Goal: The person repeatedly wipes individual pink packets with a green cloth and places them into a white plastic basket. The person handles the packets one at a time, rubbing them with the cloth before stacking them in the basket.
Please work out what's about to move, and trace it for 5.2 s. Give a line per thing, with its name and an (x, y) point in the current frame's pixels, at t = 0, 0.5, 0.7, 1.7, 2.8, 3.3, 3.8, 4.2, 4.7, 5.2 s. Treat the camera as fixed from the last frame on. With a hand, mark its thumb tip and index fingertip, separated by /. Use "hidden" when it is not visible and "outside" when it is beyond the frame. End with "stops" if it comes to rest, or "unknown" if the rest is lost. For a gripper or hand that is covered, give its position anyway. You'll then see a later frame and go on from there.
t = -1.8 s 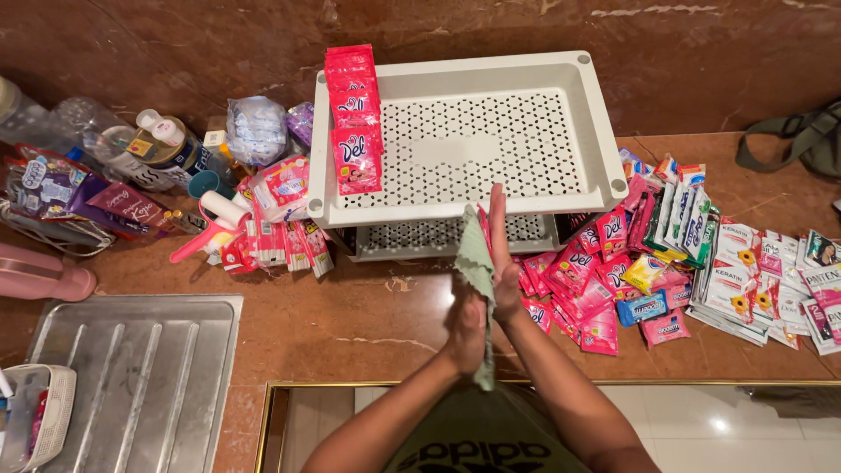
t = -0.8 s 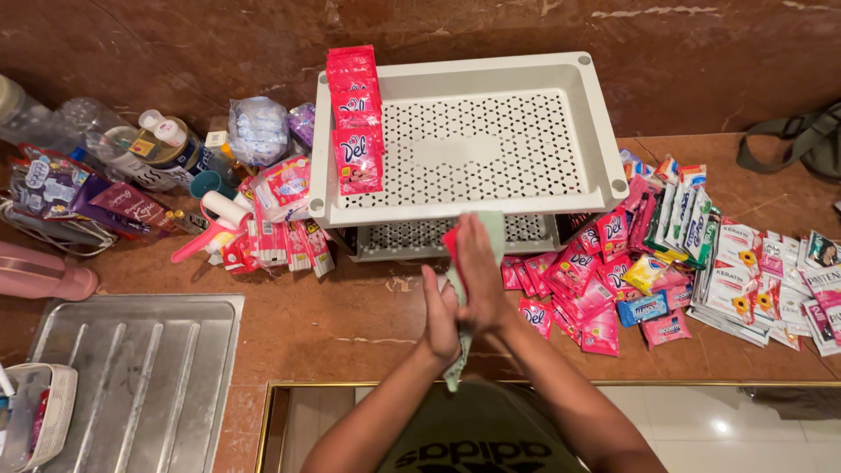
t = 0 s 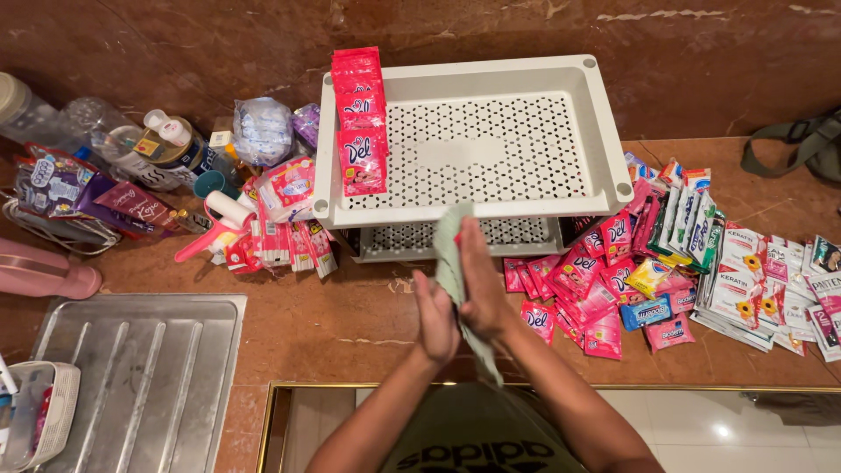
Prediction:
green cloth: (453, 273) (469, 318) (444, 281) (483, 265) (471, 255) (445, 234) (459, 262) (475, 265) (469, 255) (440, 232)
pink Del packet: (460, 243) (470, 258) (487, 255) (470, 233) hidden (445, 267) (464, 245) (479, 228) (474, 229) (468, 284)
left hand: (415, 272)/(463, 245) (458, 268)/(465, 258) (456, 270)/(459, 265) (480, 290)/(461, 234) (483, 279)/(464, 239) (415, 242)/(429, 228) (458, 290)/(453, 238) (477, 310)/(479, 256) (468, 291)/(466, 238) (451, 266)/(445, 217)
right hand: (466, 308)/(467, 227) (482, 265)/(502, 213) (499, 252)/(495, 223) (511, 277)/(474, 244) (499, 271)/(469, 249) (462, 291)/(445, 256) (491, 281)/(458, 241) (516, 267)/(477, 223) (507, 278)/(469, 237) (495, 295)/(456, 263)

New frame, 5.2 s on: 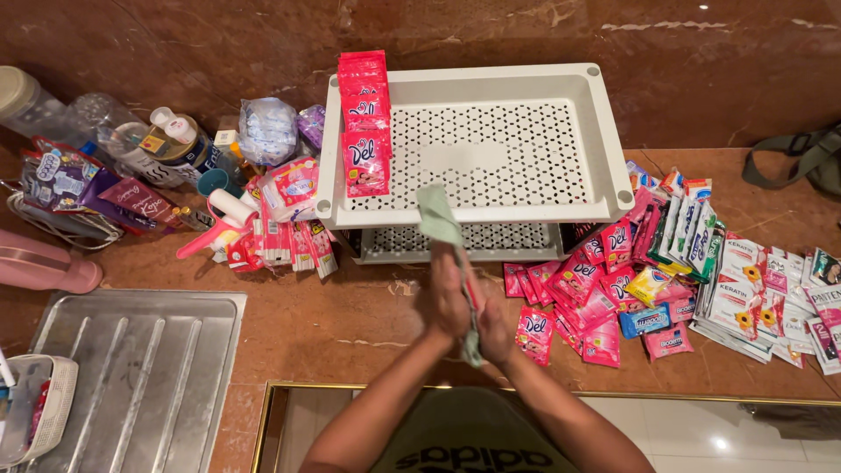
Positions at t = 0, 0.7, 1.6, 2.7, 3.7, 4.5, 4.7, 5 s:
green cloth: (444, 234) (459, 297) (469, 263) (486, 261) (483, 289) (440, 235) (467, 302) (440, 243)
pink Del packet: (470, 286) (476, 273) (468, 295) (495, 235) (485, 239) (455, 290) (468, 259) (456, 291)
left hand: (454, 268)/(449, 218) (450, 252)/(452, 251) (448, 263)/(491, 249) (480, 296)/(487, 245) (455, 290)/(487, 261) (409, 257)/(460, 232) (436, 273)/(478, 251) (413, 261)/(454, 233)
right hand: (497, 298)/(459, 266) (481, 269)/(472, 261) (471, 278)/(491, 238) (516, 267)/(489, 221) (491, 263)/(498, 209) (465, 305)/(463, 248) (478, 288)/(478, 228) (465, 298)/(462, 242)

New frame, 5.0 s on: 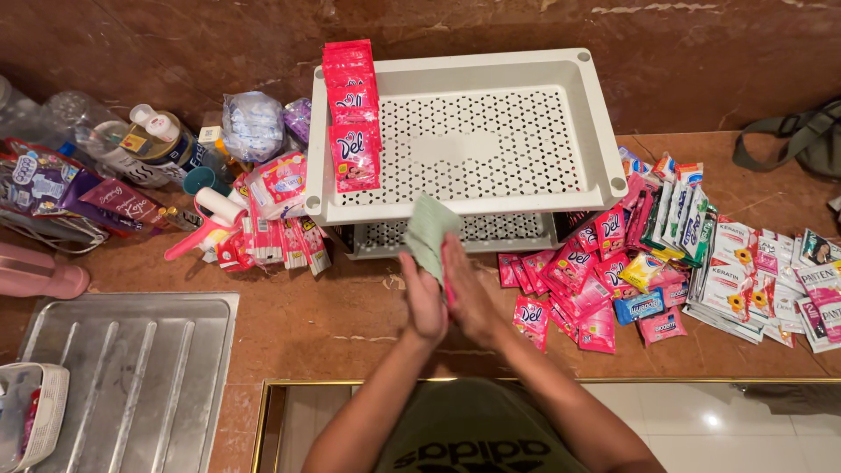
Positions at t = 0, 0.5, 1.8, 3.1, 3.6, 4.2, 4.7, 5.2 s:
green cloth: (430, 236) (459, 324) (465, 266) (424, 243) (422, 300) (394, 296) stops
pink Del packet: (448, 285) (458, 263) (472, 231) (458, 280) (441, 275) (448, 261) (368, 184) (359, 170)
left hand: (402, 257)/(444, 226) (458, 269)/(465, 258) (474, 294)/(485, 273) (452, 268)/(450, 244) (399, 242)/(413, 263) (442, 274)/(424, 239) (365, 195)/(359, 156) (360, 190)/(387, 162)
right hand: (457, 292)/(452, 236) (467, 261)/(461, 229) (505, 266)/(468, 207) (463, 290)/(447, 236) (459, 281)/(455, 273) (462, 273)/(463, 260) (451, 275)/(454, 251) (432, 280)/(434, 258)

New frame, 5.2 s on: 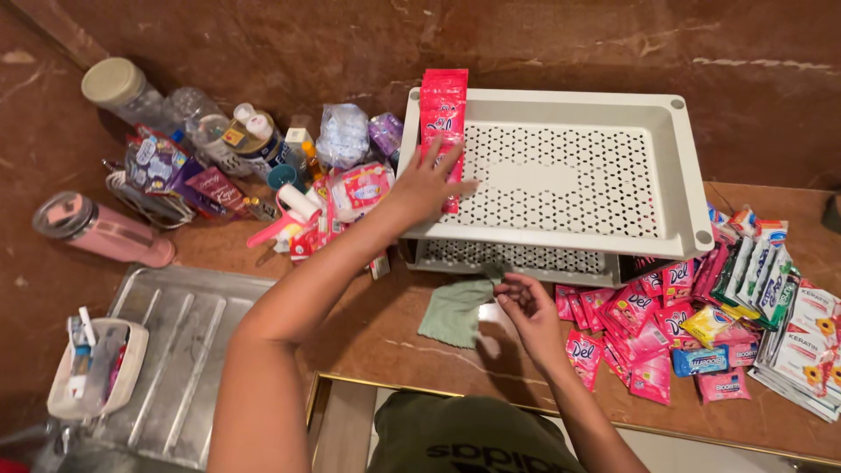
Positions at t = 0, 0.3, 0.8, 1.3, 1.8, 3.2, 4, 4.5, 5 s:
pink Del packet: (445, 181) (438, 136) (432, 115) (438, 112) (437, 116) (437, 150) (430, 146) (427, 134) (428, 135)
row of stacked pink Del packets: (443, 113) (437, 101) (434, 86) (440, 87) (438, 87) (439, 102) (430, 101) stops
left hand: (443, 200)/(474, 177) (447, 176)/(446, 170) (445, 143)/(445, 135) (449, 146)/(448, 131) (454, 151)/(456, 140) (472, 196)/(450, 180) (435, 182)/(442, 167) (432, 167)/(439, 153) (429, 166)/(441, 142)
right hand: (501, 299)/(506, 278) (484, 295)/(488, 276) (473, 291)/(476, 274) (464, 296)/(466, 281) (478, 298)/(477, 284) (492, 301)/(492, 290) (472, 268)/(471, 257) (466, 95)/(444, 99) (463, 107)/(437, 110)

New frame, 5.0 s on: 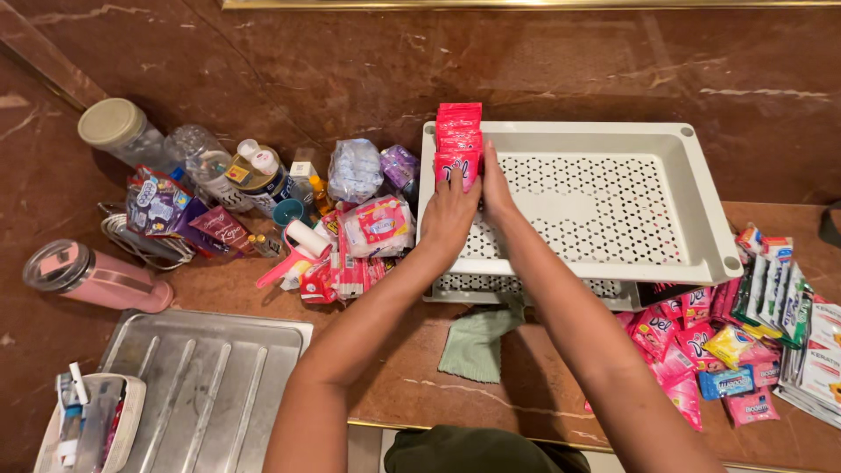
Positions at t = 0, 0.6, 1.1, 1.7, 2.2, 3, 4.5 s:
right hand: (491, 144)/(462, 146) (497, 149)/(469, 144) (505, 139)/(481, 137) (491, 156)/(476, 151) (479, 173)/(475, 169) (467, 202)/(471, 161) (468, 212)/(480, 157)

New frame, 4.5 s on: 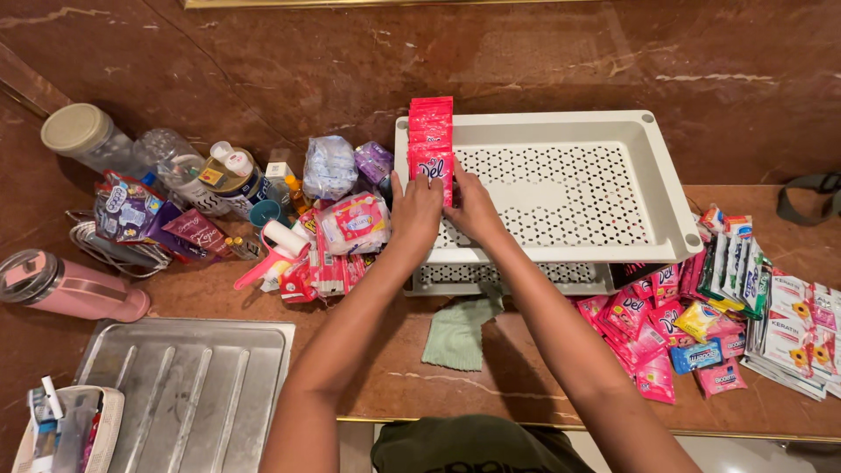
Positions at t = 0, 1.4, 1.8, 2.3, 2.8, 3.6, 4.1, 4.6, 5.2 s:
green cloth: (459, 331) (497, 321) (501, 319) (560, 329) (606, 288) (601, 308) (585, 277) (558, 252) (565, 250)
pink Del packet: (431, 177) (447, 190) stops
second pink Del packet: hidden hidden (680, 325) (681, 329) (636, 303) (627, 265) (598, 256) (607, 371) (629, 376)
left hand: (432, 201)/(434, 188) (543, 337)/(519, 311) (530, 319)/(525, 313) (566, 309)/(569, 306) (631, 325)/(628, 304) (615, 334)/(614, 324) (608, 334)/(611, 321) (583, 294)/(584, 276) (592, 297)/(590, 274)
right hand: (443, 209)/(452, 155) (672, 305)/(688, 302) (653, 306)/(671, 305) (656, 319)/(680, 315) (641, 327)/(632, 306) (671, 341)/(608, 279) (659, 326)/(593, 286) (656, 351)/(584, 289) (667, 355)/(595, 290)

